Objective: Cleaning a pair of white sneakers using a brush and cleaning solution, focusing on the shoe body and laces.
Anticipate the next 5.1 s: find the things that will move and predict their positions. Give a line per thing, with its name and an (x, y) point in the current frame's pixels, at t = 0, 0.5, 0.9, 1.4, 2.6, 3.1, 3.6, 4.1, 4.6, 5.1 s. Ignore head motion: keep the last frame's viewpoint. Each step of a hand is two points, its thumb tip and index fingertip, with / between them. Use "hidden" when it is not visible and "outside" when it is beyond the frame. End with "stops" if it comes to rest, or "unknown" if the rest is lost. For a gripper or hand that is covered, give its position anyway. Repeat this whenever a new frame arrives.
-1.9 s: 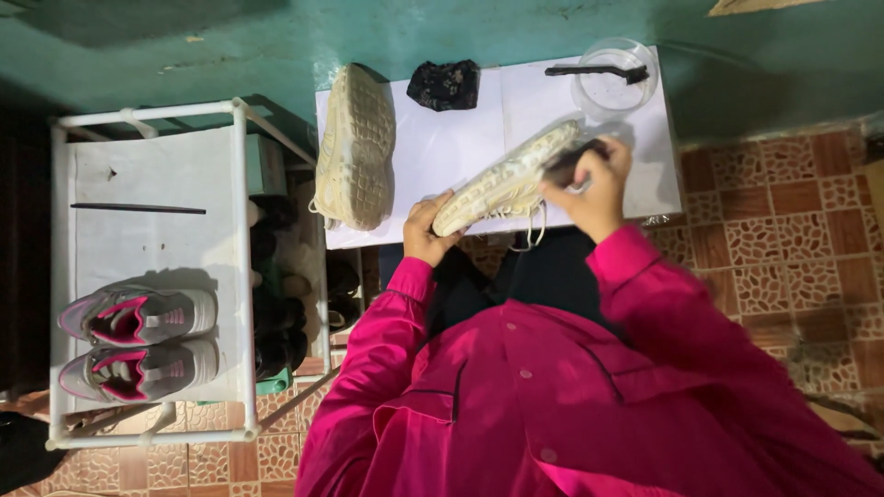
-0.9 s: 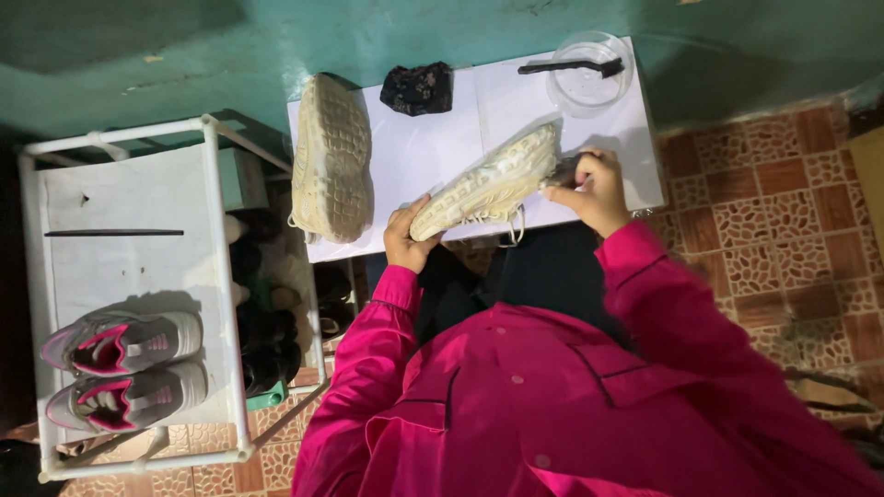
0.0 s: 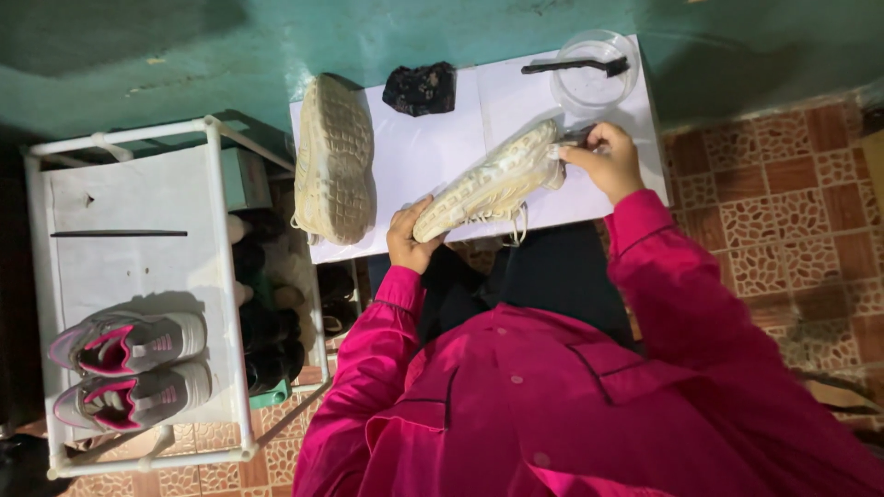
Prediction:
dark hand scrub brush: (577, 139) (575, 138) (576, 136) (576, 151) (534, 168) (519, 180) (556, 137) (523, 169) (553, 129) (530, 154)
right hand: (565, 153)/(586, 144) (565, 144)/(582, 138) (573, 131)/(587, 125) (569, 153)/(586, 144) (503, 187)/(535, 158) (492, 215)/(515, 166) (537, 163)/(565, 118) (503, 206)/(513, 153) (531, 157)/(558, 109) (508, 188)/(522, 135)

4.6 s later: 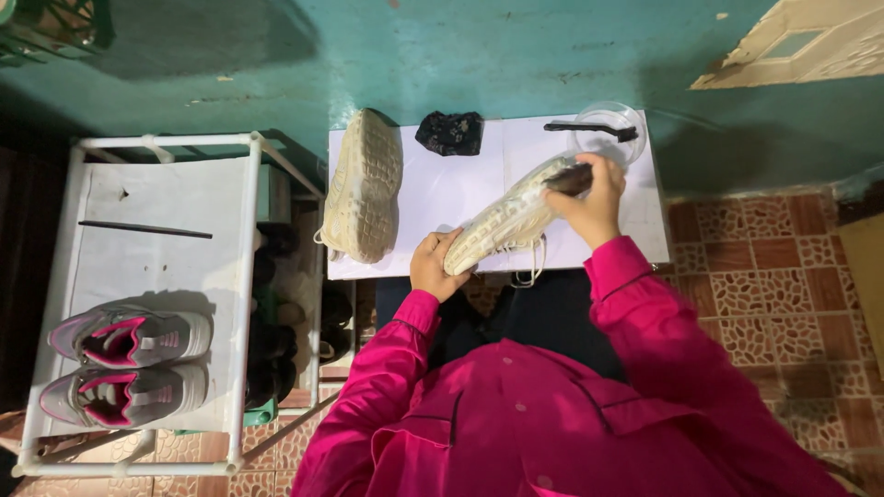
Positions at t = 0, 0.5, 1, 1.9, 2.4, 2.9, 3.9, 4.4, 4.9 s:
dark hand scrub brush: (570, 179) (549, 199) (556, 185) (577, 169) (560, 170) (564, 162) (550, 182) (581, 168) (559, 216)
right hand: (549, 202)/(577, 162) (525, 228)/(543, 181) (528, 209)/(557, 167) (550, 175)/(565, 155) (523, 195)/(520, 184) (537, 173)/(536, 158) (521, 199)/(517, 177) (564, 184)/(565, 156) (534, 224)/(555, 205)

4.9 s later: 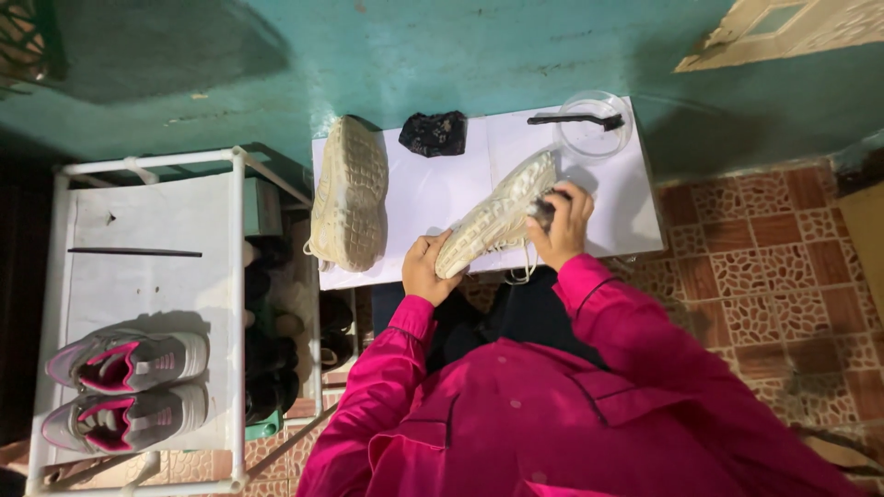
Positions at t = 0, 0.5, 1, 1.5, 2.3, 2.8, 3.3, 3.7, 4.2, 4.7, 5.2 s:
dark hand scrub brush: (550, 210) (552, 209) (556, 206) (544, 207) (530, 202) (544, 191) (526, 208) (544, 191) (522, 205) (541, 188) (544, 170)
right hand: (526, 220)/(545, 199) (520, 223)/(548, 195) (522, 223)/(550, 191) (515, 240)/(539, 183) (507, 230)/(515, 179) (517, 219)/(533, 173) (500, 239)/(510, 183) (516, 209)/(538, 163) (491, 237)/(501, 180) (517, 201)/(542, 154) (509, 189)/(541, 135)

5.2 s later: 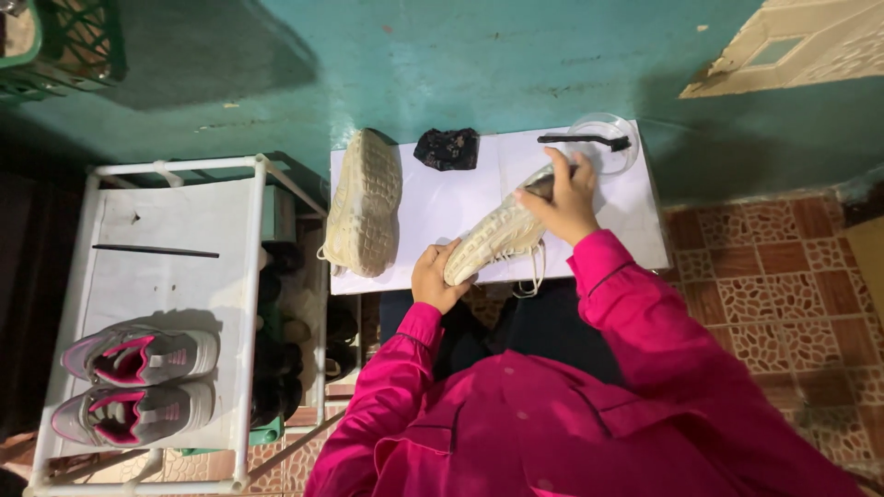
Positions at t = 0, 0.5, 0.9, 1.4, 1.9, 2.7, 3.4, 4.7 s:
right hand: (516, 199)/(546, 149) (512, 203)/(529, 161) (526, 192)/(546, 160) (520, 204)/(534, 166) (520, 212)/(538, 177) (529, 185)/(550, 156) (511, 205)/(531, 169) (532, 188)/(554, 151)

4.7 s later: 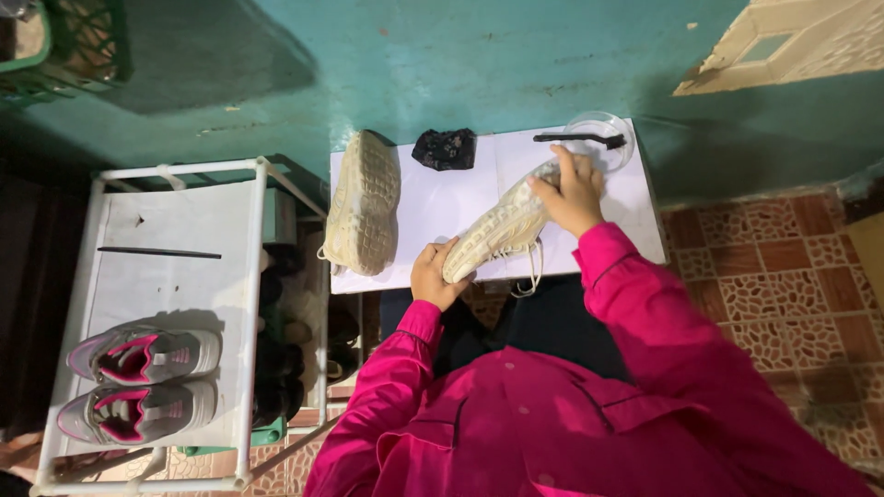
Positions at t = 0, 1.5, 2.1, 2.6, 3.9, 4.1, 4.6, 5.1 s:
dark hand scrub brush: (554, 174) (542, 181) (550, 178) (538, 183) (535, 184) (530, 188) (533, 181) (547, 164)
right hand: (531, 185)/(552, 148) (519, 184)/(526, 162) (523, 190)/(529, 167) (514, 186)/(524, 162) (511, 190)/(523, 181) (504, 203)/(520, 181) (511, 192)/(526, 175) (524, 174)/(540, 159)

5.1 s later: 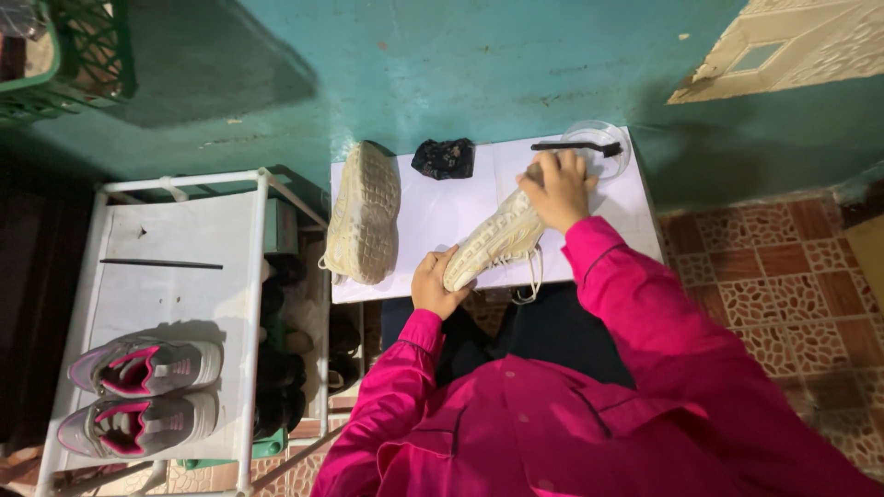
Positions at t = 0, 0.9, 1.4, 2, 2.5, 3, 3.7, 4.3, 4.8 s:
dark hand scrub brush: (544, 173) (541, 180) (532, 189) (523, 198) (531, 190) (541, 184) (527, 195) (532, 192) (552, 179)
right hand: (521, 182)/(537, 168) (520, 190)/(534, 177) (513, 198)/(526, 185) (503, 207)/(515, 195) (510, 199)/(526, 185) (520, 191)/(536, 178) (507, 203)/(521, 190) (514, 201)/(529, 189) (535, 182)/(550, 175)

